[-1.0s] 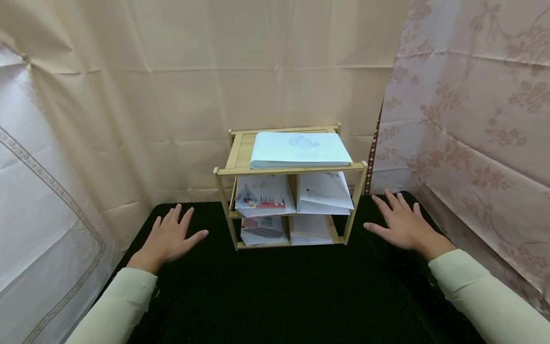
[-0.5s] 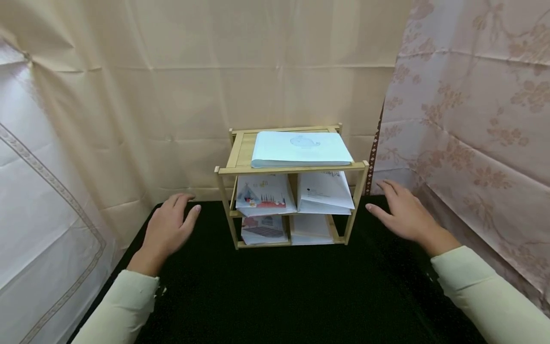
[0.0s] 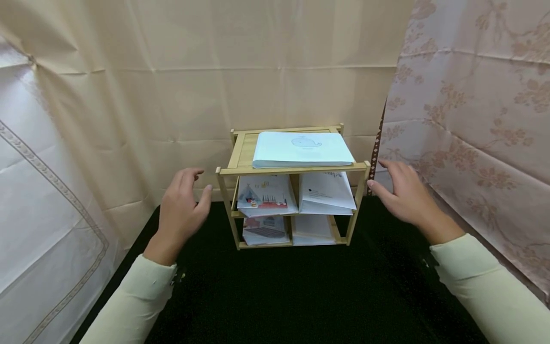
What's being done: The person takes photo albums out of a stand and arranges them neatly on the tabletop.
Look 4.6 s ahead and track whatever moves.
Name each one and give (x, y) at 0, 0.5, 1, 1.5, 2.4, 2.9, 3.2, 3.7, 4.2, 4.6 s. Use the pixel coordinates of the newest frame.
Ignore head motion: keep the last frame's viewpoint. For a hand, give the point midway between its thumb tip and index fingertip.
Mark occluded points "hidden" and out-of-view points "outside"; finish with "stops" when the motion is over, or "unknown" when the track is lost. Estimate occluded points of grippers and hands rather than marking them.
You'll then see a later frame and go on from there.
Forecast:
left hand: (209, 179) (229, 168) (243, 161) (252, 157) (259, 158) (261, 159) (260, 161) (256, 166) stops
right hand: (374, 170) (364, 161) (354, 155) (346, 155) (344, 154) (344, 155) (344, 156) (345, 161) (346, 163) (351, 159)

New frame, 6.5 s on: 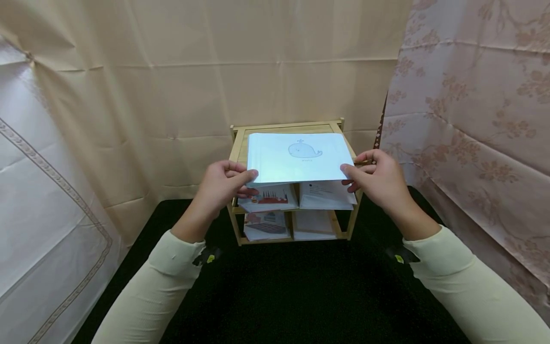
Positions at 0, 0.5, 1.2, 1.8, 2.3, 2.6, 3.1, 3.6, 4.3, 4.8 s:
light blue whale photo album: (299, 158) (298, 161) (296, 167) (294, 173) (292, 181) (289, 190) (284, 204) (277, 216) (260, 235) (250, 243)
left hand: (253, 172) (252, 178) (251, 185) (249, 192) (246, 200) (245, 208) (238, 222) (231, 233) (215, 247) (204, 256)
right hand: (349, 163) (342, 171) (340, 179) (338, 187) (335, 196) (333, 203) (326, 216) (319, 224) (302, 244) (290, 252)

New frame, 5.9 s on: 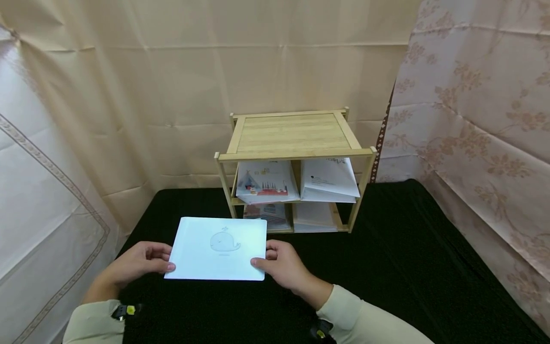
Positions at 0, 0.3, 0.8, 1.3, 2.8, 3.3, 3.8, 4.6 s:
light blue whale photo album: (218, 248) (211, 251) (199, 256) (181, 257) (175, 260) stops
left hand: (177, 259) (169, 264) (155, 267) (141, 269) (132, 275) (132, 275) (135, 268) (155, 247)
right hand: (254, 255) (245, 259) (230, 264) (214, 266) (206, 272) (206, 271) (208, 271) (216, 269)

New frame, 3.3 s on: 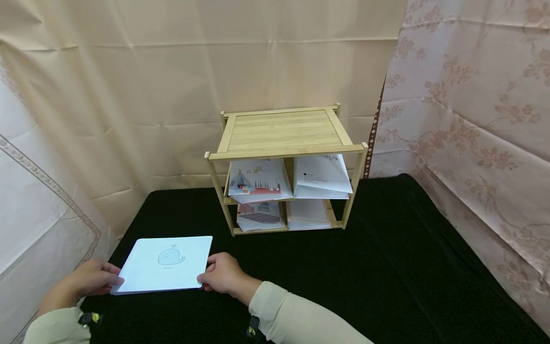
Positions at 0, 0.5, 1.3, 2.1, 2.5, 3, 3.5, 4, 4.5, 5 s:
light blue whale photo album: (163, 265) (163, 265) (142, 254) stops
left hand: (124, 279) (127, 272) (147, 249) (188, 224) (203, 218) (223, 212) (229, 208) (240, 204) (240, 198) (237, 199)
right hand: (200, 272) (202, 273) (210, 270) (232, 249) (247, 236) (261, 225) (268, 212) (276, 202) stops

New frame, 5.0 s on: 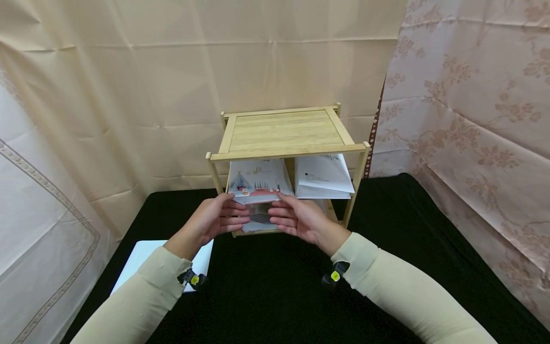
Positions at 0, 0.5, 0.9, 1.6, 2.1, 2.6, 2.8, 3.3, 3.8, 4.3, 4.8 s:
white album with winter scene cover: (259, 180) (259, 183) (259, 183) (260, 189) (259, 194) (258, 203) (258, 207) (257, 218) (256, 228) (253, 237) (248, 248)
left hand: (239, 200) (238, 206) (239, 199) (237, 202) (235, 204) (232, 206) (233, 211) (234, 223) (233, 235) (230, 244) (226, 255)
right hand: (278, 198) (281, 202) (283, 200) (283, 203) (281, 207) (281, 211) (281, 211) (281, 222) (279, 233) (276, 243) (270, 253)

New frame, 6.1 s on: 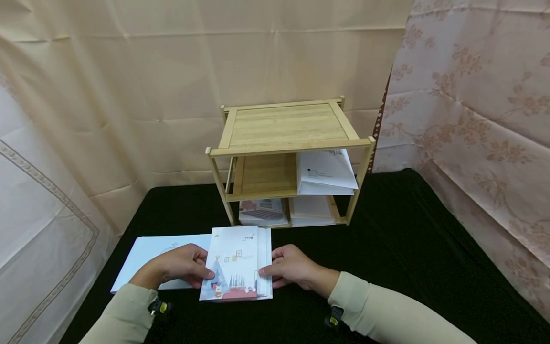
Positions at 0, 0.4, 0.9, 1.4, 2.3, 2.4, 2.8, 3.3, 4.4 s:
left hand: (216, 272) (215, 273) (211, 273) (209, 273) (208, 271) (207, 269) (206, 249) (222, 232) (279, 222)
right hand: (262, 267) (263, 265) (264, 265) (263, 266) (267, 264) (269, 262) (279, 248) (305, 228) (345, 197)

